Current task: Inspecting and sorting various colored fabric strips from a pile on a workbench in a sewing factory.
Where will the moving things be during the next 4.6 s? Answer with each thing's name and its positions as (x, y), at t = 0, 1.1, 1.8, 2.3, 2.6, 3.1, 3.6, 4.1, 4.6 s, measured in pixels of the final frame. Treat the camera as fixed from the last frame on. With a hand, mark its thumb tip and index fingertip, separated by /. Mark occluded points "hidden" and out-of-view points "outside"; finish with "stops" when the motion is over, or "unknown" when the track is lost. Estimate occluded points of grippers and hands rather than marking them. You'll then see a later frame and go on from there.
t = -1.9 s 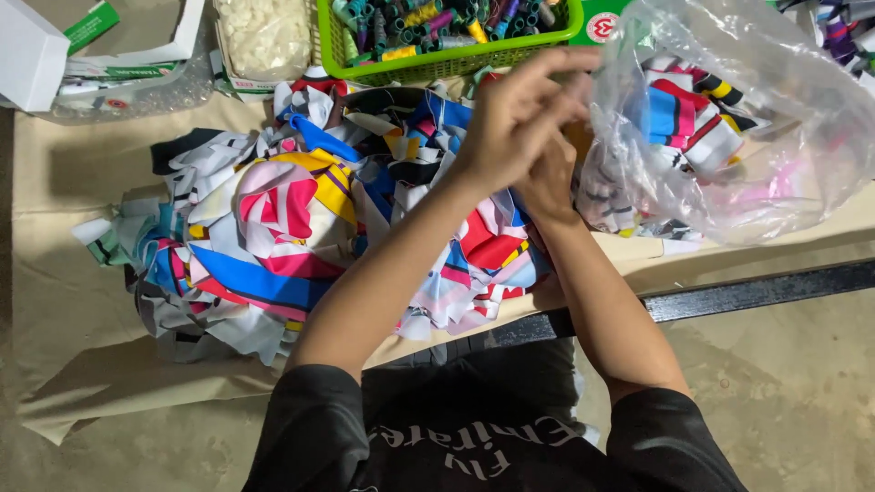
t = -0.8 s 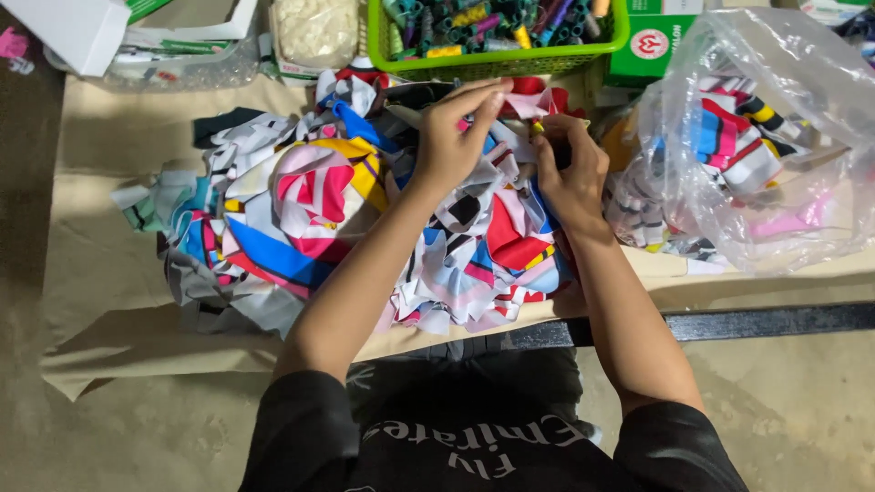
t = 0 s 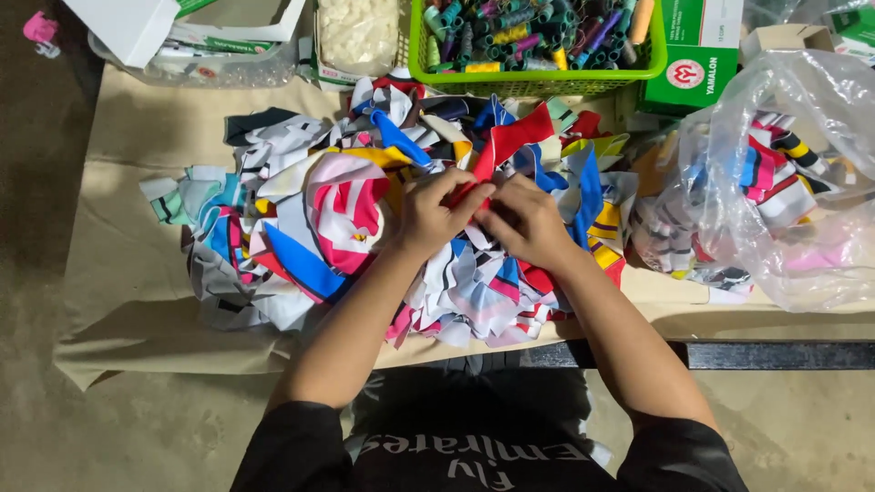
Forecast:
red fabric strip with a white end: (489, 164) (544, 164) (516, 180) (513, 180) (498, 180) (503, 187) (496, 173) (489, 176) (484, 192)
left hand: (494, 190)/(475, 194) (489, 182)/(484, 182) (466, 180)/(478, 174) (494, 193)/(498, 192) (453, 172)/(473, 185) (517, 257)/(481, 233) (503, 209)/(495, 201) (492, 197)/(488, 193) (485, 199)/(496, 181)
right hand: (474, 216)/(479, 207) (607, 180)/(585, 174) (556, 173)/(546, 186) (528, 184)/(509, 193) (508, 214)/(503, 182) (523, 203)/(508, 178) (504, 196)/(511, 170) (508, 203)/(528, 156) (480, 216)/(489, 213)

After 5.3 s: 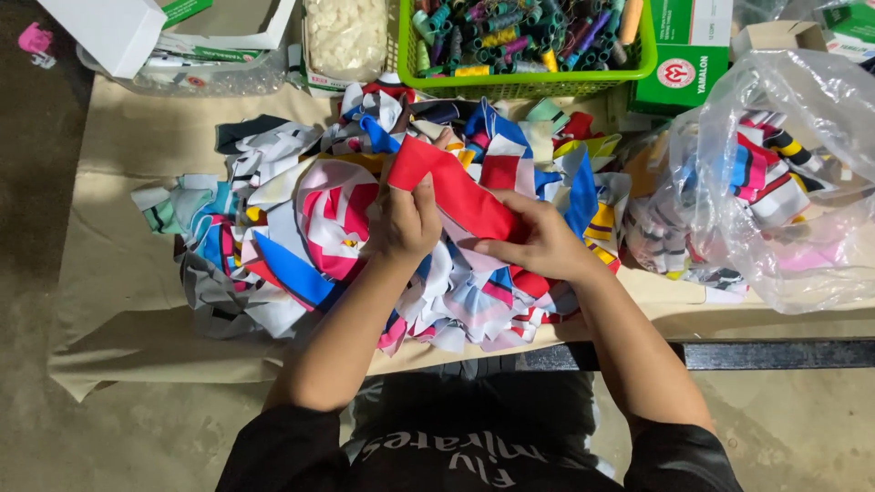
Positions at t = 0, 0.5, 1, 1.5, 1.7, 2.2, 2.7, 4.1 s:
red fabric strip with a white end: (458, 194) (465, 183) (488, 177) (489, 183) (489, 181) (498, 192) (501, 194) (470, 188)
left hand: (438, 164)/(433, 136) (402, 155)/(404, 149) (482, 196)/(494, 159) (441, 168)/(464, 155) (444, 178)/(458, 158) (473, 182)/(488, 177) (479, 190)/(474, 190) (424, 164)/(428, 173)
right hand: (478, 244)/(476, 216) (518, 204)/(526, 182) (506, 203)/(498, 190) (523, 199)/(519, 187) (525, 193)/(522, 173) (519, 201)/(513, 178) (530, 183)/(520, 168) (513, 209)/(514, 207)

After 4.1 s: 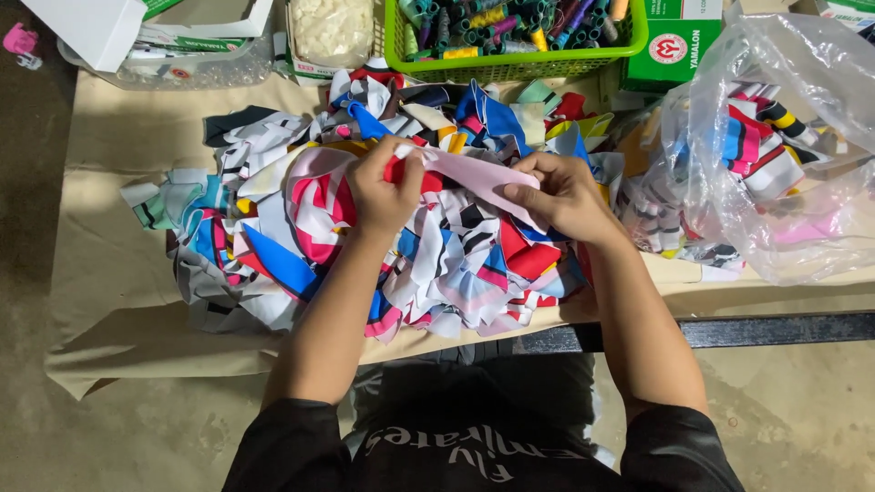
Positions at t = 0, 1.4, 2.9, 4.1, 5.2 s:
red fabric strip with a white end: (462, 172) (458, 159) (493, 161) (412, 261) (412, 171)
left hand: (414, 149)/(419, 158) (477, 198)/(472, 198) (464, 186)/(453, 187) (291, 278)/(292, 280) (260, 183)/(245, 166)
right hand: (506, 192)/(507, 189) (490, 189)/(477, 187) (586, 125)/(574, 139) (578, 237)/(563, 229) (601, 138)/(599, 144)

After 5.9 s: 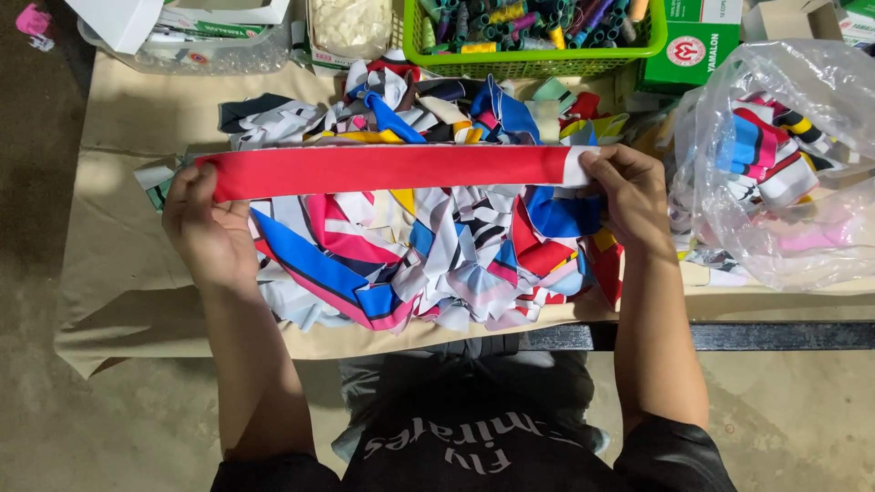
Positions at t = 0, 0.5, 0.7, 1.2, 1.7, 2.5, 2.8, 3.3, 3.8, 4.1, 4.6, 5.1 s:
red fabric strip with a white end: (394, 169) (403, 187) (470, 178) (483, 182) (482, 179) (481, 187) (559, 253) (470, 189) (468, 182) (477, 173) (488, 179) (438, 181)
left hand: (204, 169)/(202, 161) (291, 133)/(283, 125) (462, 147)/(452, 136) (491, 166)/(485, 162) (492, 164)/(486, 157) (494, 183)/(506, 172) (536, 203)/(553, 198) (403, 139)/(412, 139) (407, 151)/(414, 140) (401, 149)/(408, 141) (429, 169)/(427, 146) (432, 183)/(439, 154)
right hand: (586, 156)/(584, 162) (538, 156)/(538, 158) (524, 163)/(525, 159) (499, 170)/(504, 165) (508, 165)/(499, 158) (541, 213)/(536, 172) (534, 258)/(529, 215) (506, 215)/(493, 210) (510, 218)/(502, 191) (539, 203)/(540, 198) (531, 159)/(531, 128) (445, 176)/(439, 159)

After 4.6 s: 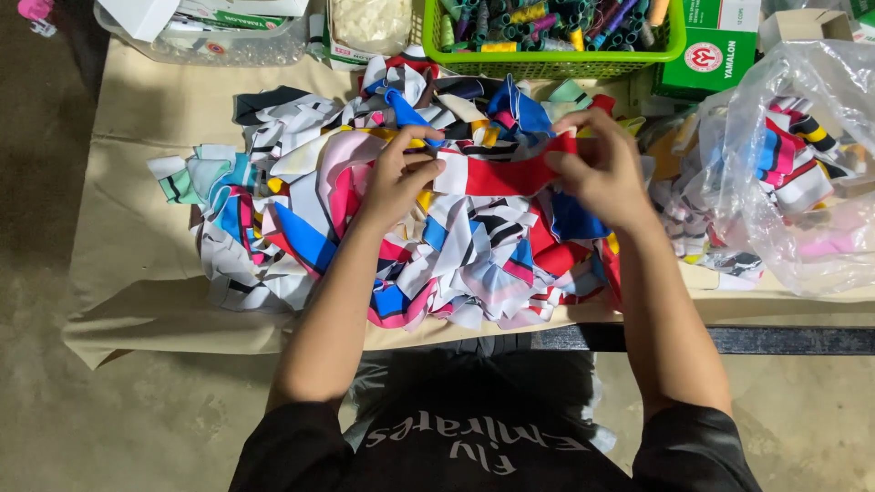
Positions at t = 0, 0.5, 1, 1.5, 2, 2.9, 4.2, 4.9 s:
red fabric strip with a white end: (503, 174) (454, 174) (510, 182) (497, 180) (504, 196) (501, 190) stops
left hand: (444, 163)/(442, 139) (446, 177)/(454, 147) (505, 176)/(517, 170) (485, 177)/(493, 169) (508, 196)/(506, 194) (507, 190)/(508, 180) stops
right hand: (547, 155)/(548, 123) (464, 169)/(457, 152) (520, 179)/(503, 152) (525, 174)/(516, 165) (531, 174)/(523, 167) (510, 174)/(511, 163) stops

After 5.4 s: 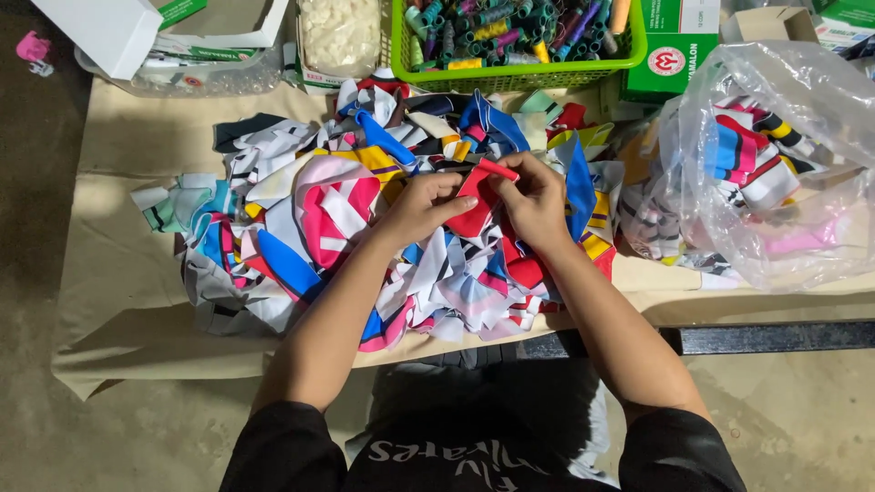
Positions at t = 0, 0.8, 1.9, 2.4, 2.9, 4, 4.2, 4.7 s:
red fabric strip with a white end: (479, 197) (470, 197) (470, 194) (471, 202) (470, 197) (463, 181) stops
left hand: (481, 203)/(484, 197) (476, 204)/(478, 181) (469, 198)/(473, 174) (463, 191)/(469, 179) (452, 171)/(472, 187) (454, 183)/(463, 174) (460, 188)/(463, 167) (473, 188)/(466, 175)
right hand: (494, 175)/(493, 170) (476, 179)/(482, 154) (475, 189)/(473, 177) (483, 182)/(468, 172) (490, 178)/(468, 166) (482, 186)/(468, 176) (471, 200)/(463, 184) (473, 186)/(471, 179)

